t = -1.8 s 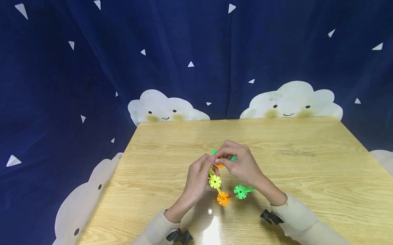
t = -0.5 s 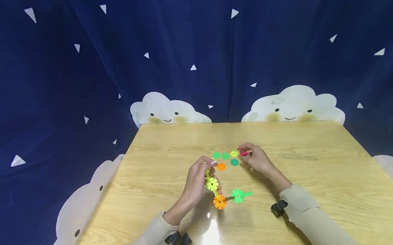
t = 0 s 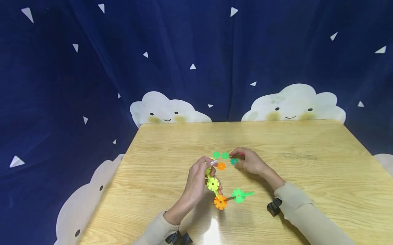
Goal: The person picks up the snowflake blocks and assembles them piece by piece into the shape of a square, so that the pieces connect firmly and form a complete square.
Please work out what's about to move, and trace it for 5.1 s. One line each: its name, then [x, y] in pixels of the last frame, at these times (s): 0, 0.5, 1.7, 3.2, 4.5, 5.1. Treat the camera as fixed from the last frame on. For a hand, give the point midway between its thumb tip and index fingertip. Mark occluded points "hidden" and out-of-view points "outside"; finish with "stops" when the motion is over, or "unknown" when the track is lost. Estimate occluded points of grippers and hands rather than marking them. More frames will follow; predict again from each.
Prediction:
multicolored snowflake block assembly: [213, 184] [214, 184] [213, 185] [216, 187] [222, 190] [213, 189]
teal snowflake block: [234, 161] [236, 163] [233, 170] [227, 162] [222, 166] [217, 165]
left hand: [214, 164] [215, 165] [217, 165] [221, 166] [224, 167] [216, 165]
right hand: [234, 161] [234, 162] [235, 168] [229, 162] [223, 164] [229, 150]

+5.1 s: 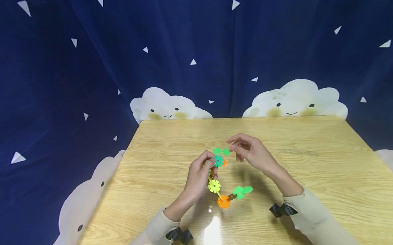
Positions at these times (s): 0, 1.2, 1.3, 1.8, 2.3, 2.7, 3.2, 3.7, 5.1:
pink snowflake block: [245, 149] [245, 149] [244, 149] [245, 151] [247, 156] [242, 161] [232, 163] [235, 158] [230, 162]
right hand: [230, 146] [244, 148] [244, 148] [246, 151] [246, 157] [242, 163] [233, 165] [235, 160] [231, 163]

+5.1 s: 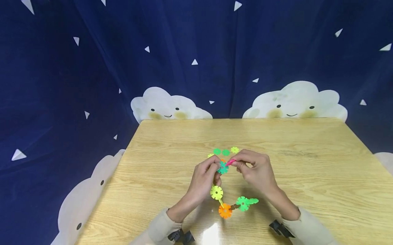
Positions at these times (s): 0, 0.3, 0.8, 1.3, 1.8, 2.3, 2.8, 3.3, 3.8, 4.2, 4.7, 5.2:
multicolored snowflake block assembly: [217, 193] [217, 194] [223, 192] [225, 194] [222, 194] [220, 195] [219, 195] [217, 193] [217, 192] [213, 194] [211, 195] [206, 196]
teal snowflake block: [223, 168] [222, 169] [224, 167] [219, 169] [217, 171] [216, 172] [215, 171] [213, 170] [212, 169] [209, 170] [208, 171] [206, 173]
pink snowflake block: [230, 163] [230, 164] [229, 160] [223, 159] [221, 161] [220, 162] [220, 163] [218, 160] [217, 159] [214, 160] [213, 162] [212, 164]
orange snowflake block: [223, 161] [223, 161] [223, 161] [223, 161] [223, 161] [223, 161] [223, 161] [224, 162] [223, 164] [224, 165] [225, 167] [224, 169]
left hand: [221, 168] [221, 169] [224, 166] [227, 163] [223, 163] [222, 165] [221, 164] [218, 163] [217, 163] [213, 164] [213, 165] [212, 167]
right hand: [231, 164] [232, 164] [230, 160] [224, 161] [236, 142] [241, 140] [228, 156] [221, 162] [222, 164] [222, 166] [225, 168] [226, 167]

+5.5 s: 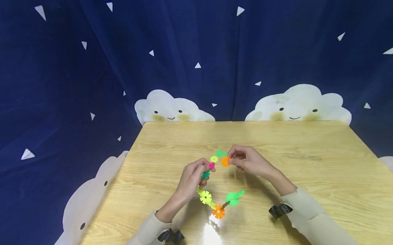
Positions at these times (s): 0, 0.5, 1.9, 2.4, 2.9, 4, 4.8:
multicolored snowflake block assembly: [206, 197] [205, 195] [209, 196] [216, 198] [216, 198] [210, 197] [212, 198]
teal snowflake block: [205, 175] [205, 174] [205, 169] [211, 178] [207, 177] [198, 177] [198, 179]
pink snowflake block: [211, 166] [211, 165] [214, 166] [214, 170] [207, 168] [196, 167] [195, 169]
orange snowflake block: [226, 161] [221, 157] [218, 161] [218, 162] [210, 160] [197, 159] [197, 161]
left hand: [212, 168] [212, 167] [217, 168] [218, 163] [210, 162] [197, 160] [197, 160]
right hand: [230, 161] [224, 156] [222, 161] [218, 159] [230, 142] [239, 151] [239, 157]

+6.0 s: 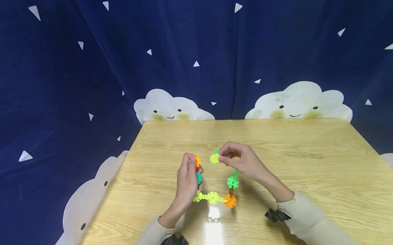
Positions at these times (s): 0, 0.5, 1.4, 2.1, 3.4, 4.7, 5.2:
multicolored snowflake block assembly: [213, 197] [217, 198] [217, 198] [221, 196] [227, 196] stops
teal snowflake block: [199, 178] [202, 179] [203, 179] [203, 178] [208, 182] stops
yellow snowflake block: [215, 159] [211, 160] stops
left hand: [198, 160] [202, 160] [202, 160] [201, 160] [210, 162] stops
right hand: [220, 158] [217, 161] [216, 164] [216, 166] [215, 161] [231, 151] [229, 153]

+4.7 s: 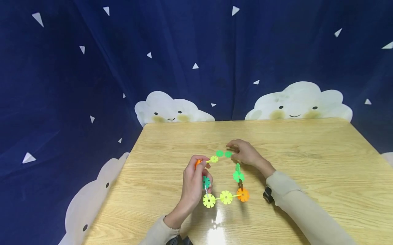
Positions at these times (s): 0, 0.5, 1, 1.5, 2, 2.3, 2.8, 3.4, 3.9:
green snowflake block: [228, 154] [228, 155] [230, 157] [232, 161] [227, 163] [227, 162] [223, 159] [220, 161] [217, 161]
right hand: [231, 152] [229, 154] [231, 156] [232, 161] [229, 162] [230, 160] [227, 157] [225, 160] [224, 162]

